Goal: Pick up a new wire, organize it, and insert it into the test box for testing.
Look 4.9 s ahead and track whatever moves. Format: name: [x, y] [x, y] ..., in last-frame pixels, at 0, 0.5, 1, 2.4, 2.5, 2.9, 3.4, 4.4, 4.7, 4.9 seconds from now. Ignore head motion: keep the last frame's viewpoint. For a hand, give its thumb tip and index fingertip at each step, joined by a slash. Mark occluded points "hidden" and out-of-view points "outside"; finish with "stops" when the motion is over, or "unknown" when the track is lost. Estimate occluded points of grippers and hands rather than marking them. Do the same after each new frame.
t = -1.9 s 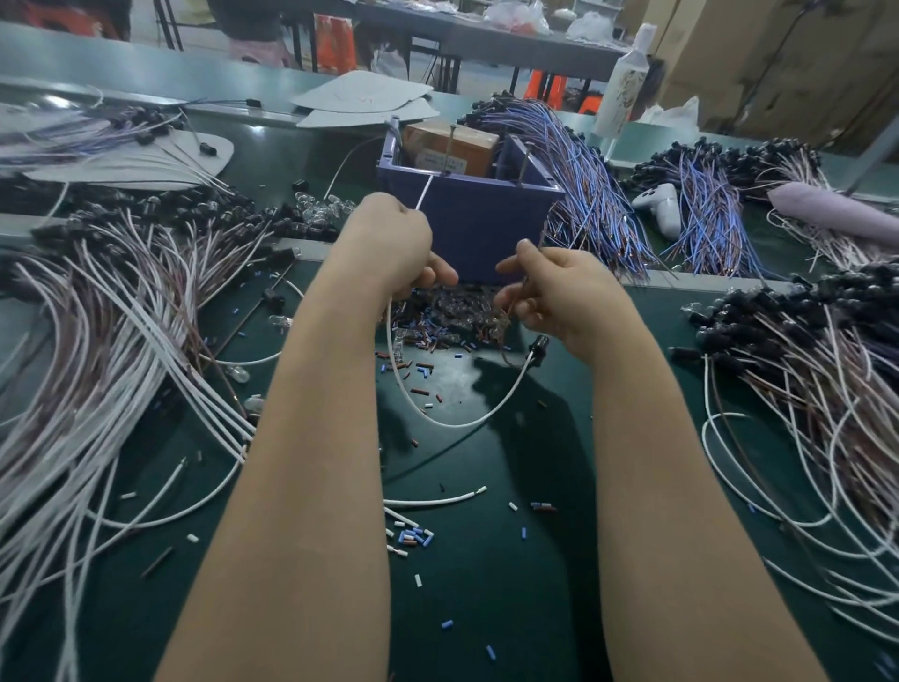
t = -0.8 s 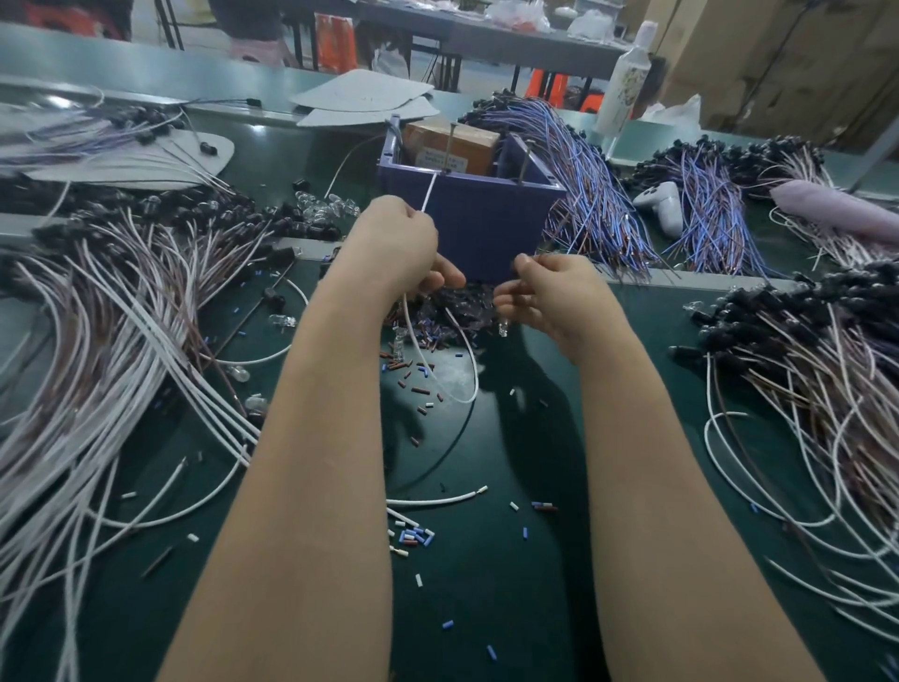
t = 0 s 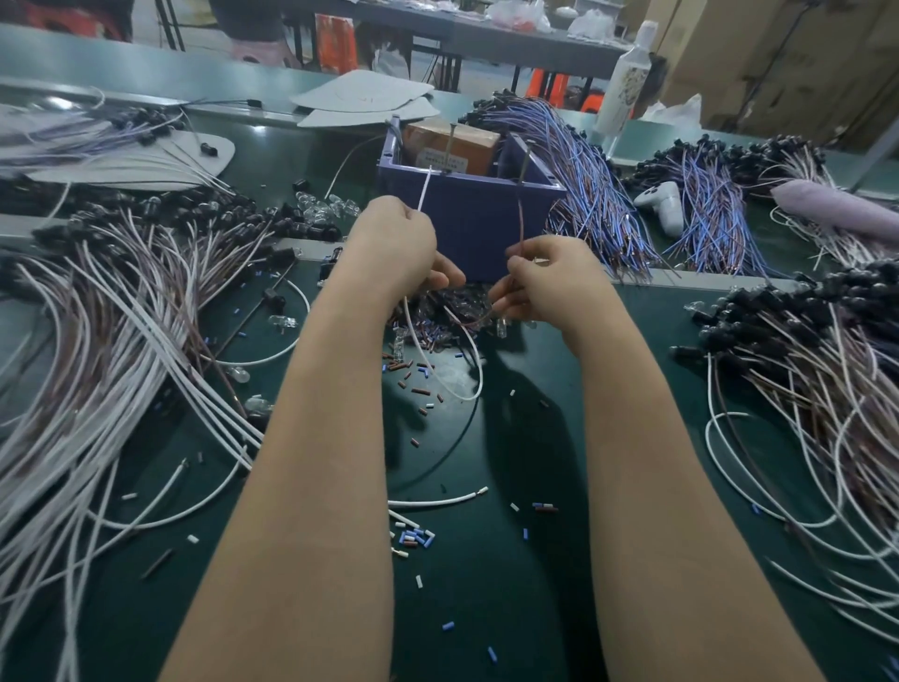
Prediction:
white and brown wire with black socket: [476, 359] [495, 345] [494, 351] [498, 351] [501, 350] [504, 352] [501, 355] [489, 390] [465, 356] [453, 357]
left hand: [412, 222]/[429, 231] [420, 202]/[435, 223] [423, 211]/[443, 226] [434, 210]/[453, 226] [429, 212]/[451, 228] [435, 213]/[454, 229] [441, 214]/[460, 229] [428, 178]/[421, 182] [489, 247]/[491, 262] [490, 272]/[490, 269]
right hand: [517, 260]/[505, 256] [525, 234]/[522, 215] [515, 239]/[513, 212] [521, 237]/[515, 210] [527, 234]/[521, 211] [522, 234]/[514, 209] [525, 236]/[502, 226] [456, 296]/[454, 283] [480, 257]/[487, 252] [484, 242]/[487, 262]

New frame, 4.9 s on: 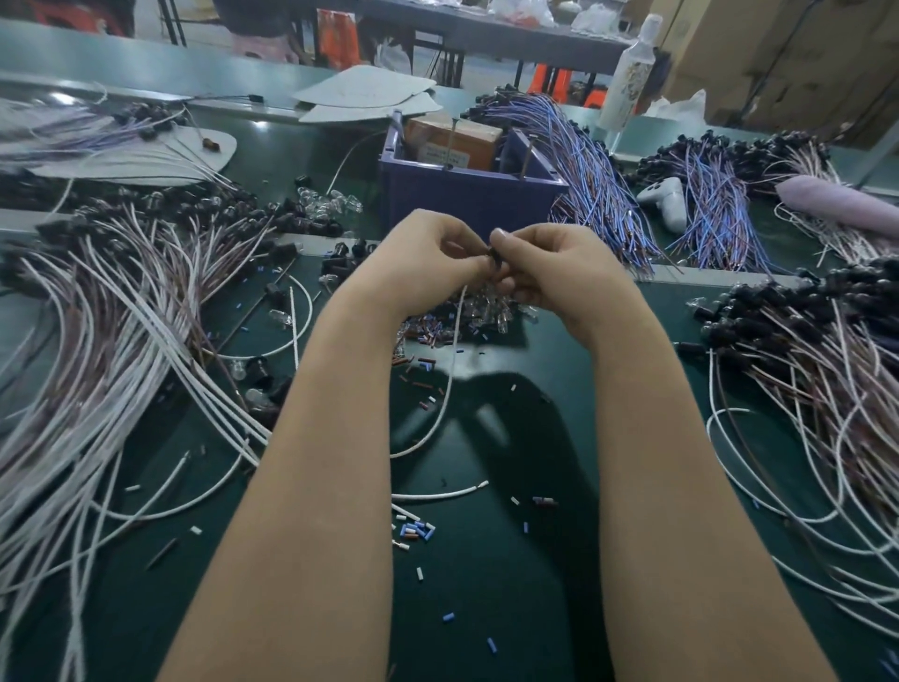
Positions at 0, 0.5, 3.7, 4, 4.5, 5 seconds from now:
white and brown wire with black socket: [455, 352] [442, 339] [337, 290] [390, 311] [385, 326] [391, 327]
small clear bulb: hidden hidden hidden [504, 202] [470, 213] [478, 225]
left hand: [492, 266]/[493, 264] [480, 230]/[485, 247] [353, 94]/[361, 102] [451, 214]/[458, 199] [454, 241]/[468, 221] [467, 236]/[483, 228]
right hand: [487, 236]/[490, 257] [486, 214]/[484, 241] [393, 242]/[377, 233] [509, 214]/[509, 206] [482, 208]/[472, 197] [482, 214]/[473, 211]

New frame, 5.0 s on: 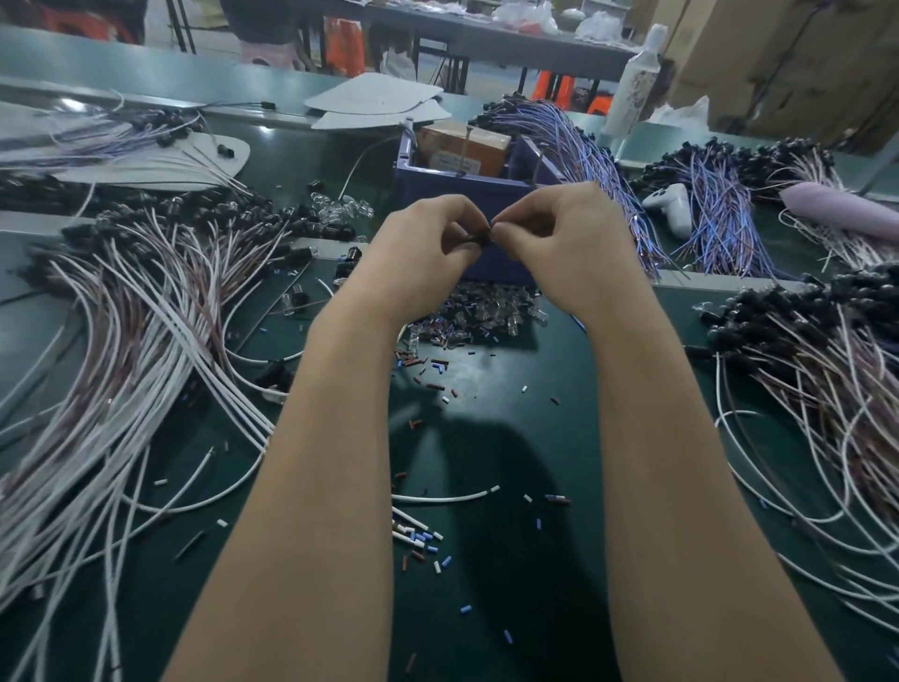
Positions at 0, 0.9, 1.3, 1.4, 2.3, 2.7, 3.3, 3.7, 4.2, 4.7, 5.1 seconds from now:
white and brown wire with black socket: [405, 330] [414, 339] [413, 337] [414, 338] [403, 350] [375, 297] [393, 311] [381, 296] [396, 310] [401, 328] [402, 333]
small clear bulb: [490, 232] [490, 233] [493, 236] [494, 239] [531, 263] hidden hidden hidden hidden hidden hidden
left hand: [479, 243]/[495, 235] [481, 244]/[482, 244] [479, 248]/[481, 246] [482, 249]/[483, 246] [461, 275]/[457, 295] [400, 146]/[411, 168] [421, 216]/[422, 209] [393, 179]/[401, 178] [444, 236]/[450, 220] [466, 254]/[480, 237] [474, 254]/[488, 242]
right hand: [494, 221]/[485, 219] [492, 227]/[485, 235] [508, 226]/[491, 243] [492, 233]/[486, 246] [533, 254]/[525, 266] [469, 312]/[458, 308] [385, 355]/[396, 349] [357, 389]/[374, 371] [466, 261]/[438, 250] [491, 228]/[479, 218] [492, 234]/[482, 230]

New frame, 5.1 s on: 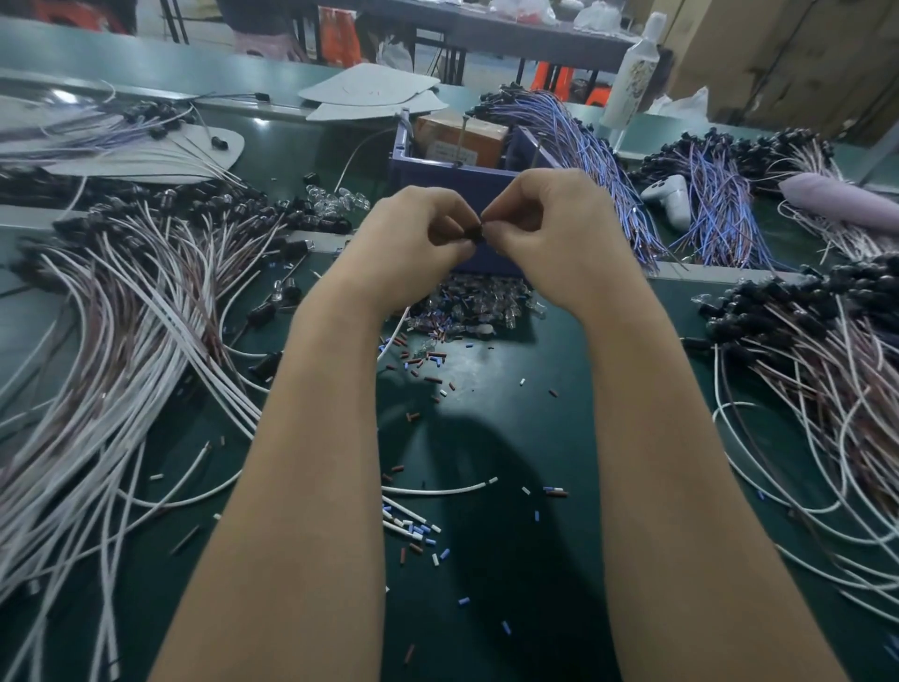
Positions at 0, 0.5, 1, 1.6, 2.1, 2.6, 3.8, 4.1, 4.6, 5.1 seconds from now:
white and brown wire with black socket: [399, 326] [400, 326] [465, 205] [471, 266] [464, 317] [469, 386] [496, 380] [498, 379] stops
left hand: [471, 246]/[485, 234] [478, 237]/[485, 238] [543, 170]/[529, 262] [470, 148]/[487, 187] unknown
right hand: [489, 225]/[479, 221] [488, 226]/[491, 224] [582, 209]/[574, 208] [476, 222]/[457, 240] [482, 291]/[477, 281] [497, 298]/[494, 306] [533, 239]/[517, 229] [536, 238]/[519, 228] [532, 239]/[514, 228] [536, 244]/[519, 235]

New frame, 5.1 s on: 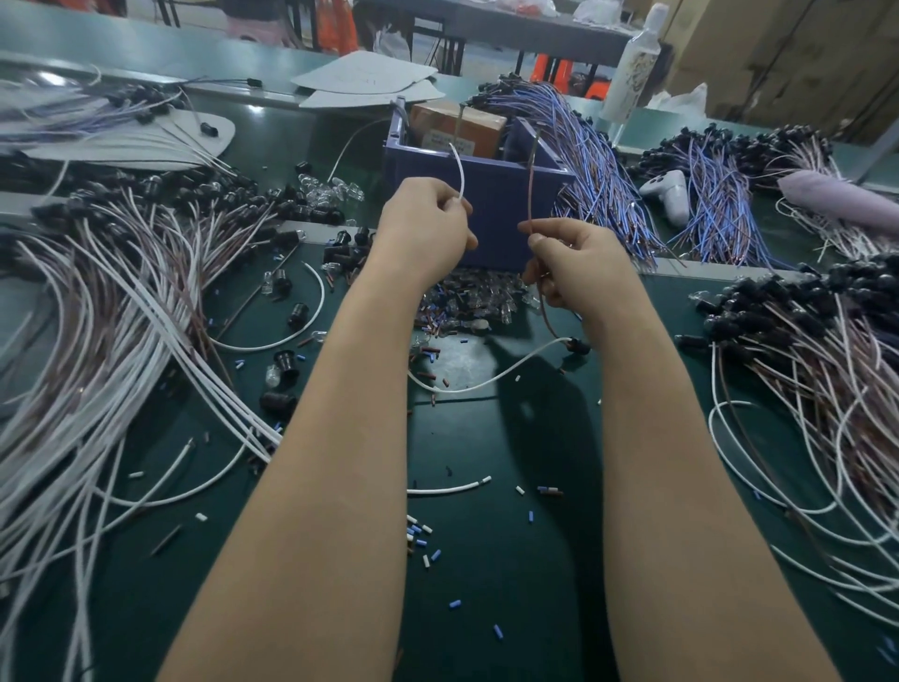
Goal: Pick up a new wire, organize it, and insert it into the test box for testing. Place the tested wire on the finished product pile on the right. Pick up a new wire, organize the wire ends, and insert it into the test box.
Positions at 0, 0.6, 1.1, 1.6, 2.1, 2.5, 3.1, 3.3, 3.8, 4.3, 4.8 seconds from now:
white and brown wire with black socket: [499, 375] [478, 376] [371, 130] hidden hidden hidden hidden hidden hidden hidden hidden
white and brown wire with black socket: hidden hidden hidden hidden hidden [233, 199] [497, 211] [515, 261] [500, 181] [438, 244] [486, 250]
left hand: [448, 197]/[472, 210] [440, 172]/[395, 127] [332, 46]/[327, 93] [135, 0]/outside [163, 132]/[165, 119] [173, 152]/[183, 145] [444, 215]/[446, 239] [500, 245]/[505, 259] [443, 205]/[448, 221] [339, 161]/[369, 155] [458, 224]/[469, 266]
right hand: [534, 238]/[516, 228] [531, 361]/[535, 354] [386, 156]/[376, 190] [224, 136]/[207, 126] [230, 214]/[264, 220] [216, 174]/[233, 177] [611, 178]/[633, 177] [587, 198]/[603, 176] [519, 197]/[499, 239] [463, 241]/[465, 312] [534, 218]/[511, 223]

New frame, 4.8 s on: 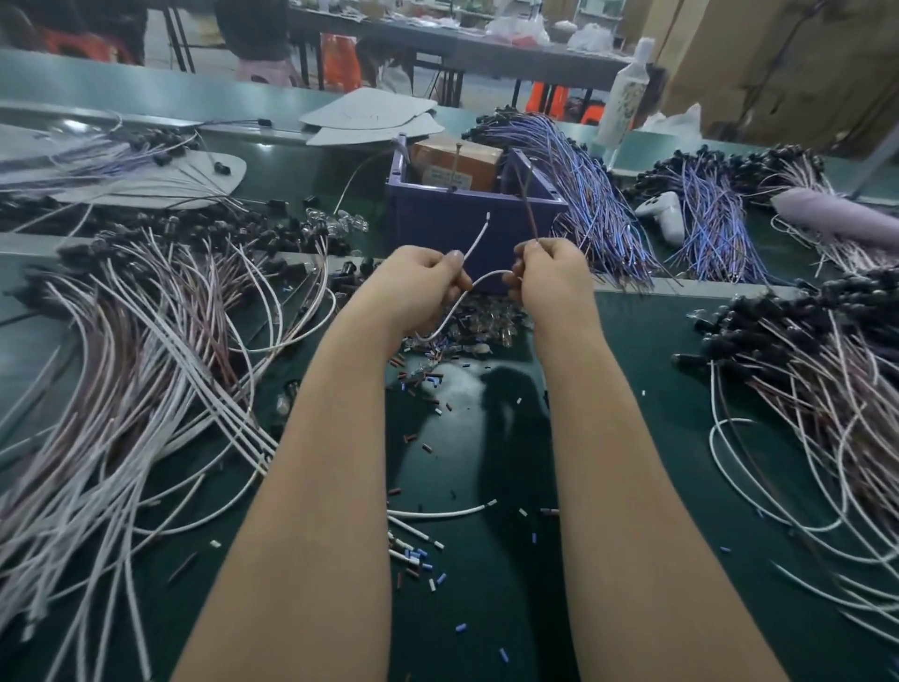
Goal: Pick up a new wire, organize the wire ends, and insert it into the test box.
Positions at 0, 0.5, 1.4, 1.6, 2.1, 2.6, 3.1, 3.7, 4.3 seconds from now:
white and brown wire with black socket: [485, 277] [505, 274] [455, 314] [465, 318] [450, 314] [461, 318] [476, 317] [483, 320] [487, 322]
left hand: [457, 253]/[468, 293] [481, 270]/[477, 306] [417, 237]/[432, 251] [376, 227]/[396, 249] [387, 191]/[425, 212] [420, 217]/[434, 225] [413, 238]/[431, 216] [413, 231]/[427, 206] [406, 235]/[425, 210]
right hand: [529, 245]/[507, 250] [509, 234]/[493, 245] [442, 267]/[443, 304] [465, 271]/[463, 306] [433, 276]/[420, 282] [493, 259]/[483, 260] [523, 251]/[522, 228] [533, 262]/[523, 226] [538, 264]/[527, 227]

